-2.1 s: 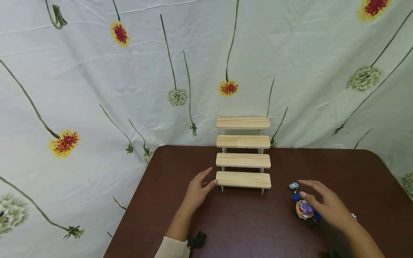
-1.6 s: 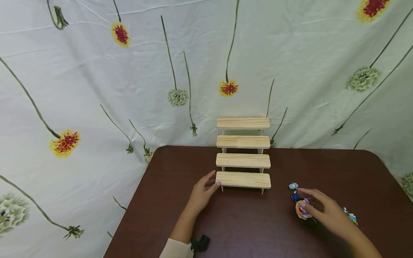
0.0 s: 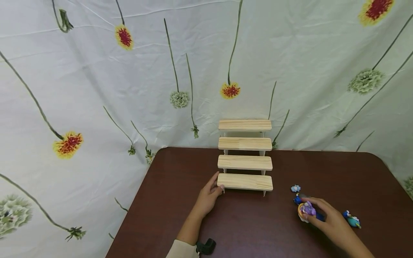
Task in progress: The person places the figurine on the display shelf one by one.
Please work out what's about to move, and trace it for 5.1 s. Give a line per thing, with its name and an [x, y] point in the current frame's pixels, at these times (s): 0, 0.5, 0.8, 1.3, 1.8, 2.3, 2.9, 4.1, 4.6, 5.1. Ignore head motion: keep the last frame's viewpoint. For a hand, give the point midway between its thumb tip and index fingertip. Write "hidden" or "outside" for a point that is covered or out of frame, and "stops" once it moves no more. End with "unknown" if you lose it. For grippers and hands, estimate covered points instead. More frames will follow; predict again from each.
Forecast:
purple figurine in orange cup: [307, 211] [306, 210] [304, 207] [300, 204] [297, 201] [292, 196] [282, 189] [265, 185] [257, 183] [249, 180]
right hand: [292, 205] [292, 205] [292, 202] [289, 200] [286, 196] [283, 191] [274, 185] [258, 181] [250, 179] [242, 177]

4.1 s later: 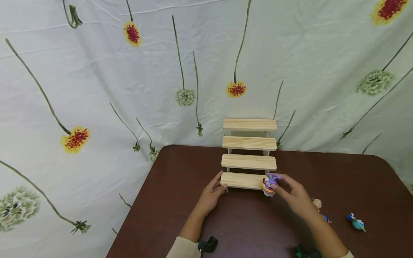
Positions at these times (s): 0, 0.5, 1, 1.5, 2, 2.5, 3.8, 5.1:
purple figurine in orange cup: [270, 185] [261, 182] [253, 180] [246, 176] [239, 175] stops
right hand: [262, 180] [254, 178] [246, 176] [239, 172] [231, 170] [229, 171] [234, 171] [254, 177]

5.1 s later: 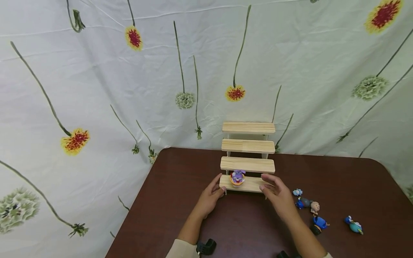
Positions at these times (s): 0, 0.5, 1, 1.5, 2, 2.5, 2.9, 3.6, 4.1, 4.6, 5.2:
right hand: [253, 180] [264, 186] [277, 193] [287, 196] [298, 202] [305, 209] [304, 215] [300, 219] [301, 218] [301, 217] [299, 221]

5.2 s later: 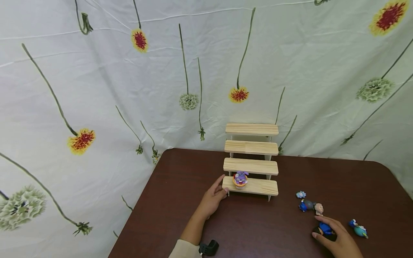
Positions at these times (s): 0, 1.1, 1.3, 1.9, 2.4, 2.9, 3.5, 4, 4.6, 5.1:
black-haired figurine in blue shirt: [324, 229] [323, 225] [323, 224] [319, 221] [315, 218] [313, 213] [307, 210] [301, 207] [294, 204] [289, 201]
right hand: [303, 223] [302, 215] [304, 214] [300, 214] [299, 212] [296, 207] [291, 204] [289, 203] [283, 198] [278, 196]

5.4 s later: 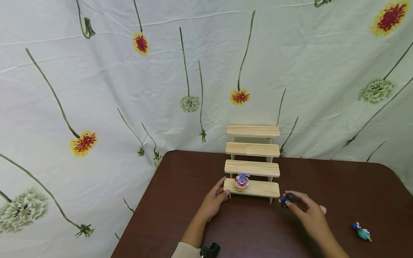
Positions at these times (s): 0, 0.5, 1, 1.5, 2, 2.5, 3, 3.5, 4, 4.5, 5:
black-haired figurine in blue shirt: [287, 200] [282, 196] [276, 193] [271, 190] [268, 188] stops
right hand: [276, 195] [272, 192] [266, 190] [261, 188] [259, 185] [257, 182] [257, 181] [257, 180] [261, 181] [269, 182] [278, 184]

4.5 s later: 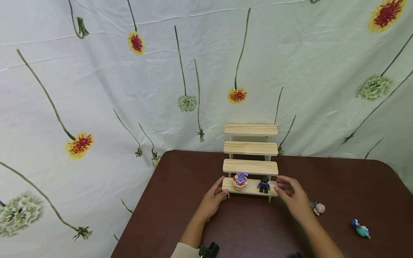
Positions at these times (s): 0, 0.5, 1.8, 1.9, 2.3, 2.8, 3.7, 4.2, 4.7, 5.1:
bald figurine in gray top and blue pants: [316, 207] [316, 207] [316, 207] [316, 207] [316, 207] [310, 205] [310, 205] [309, 205] [310, 203] [311, 200]
right hand: [267, 181] [276, 183] [296, 192] [297, 193] [298, 197] [296, 201] [298, 204] [298, 204] [299, 200] [300, 198]

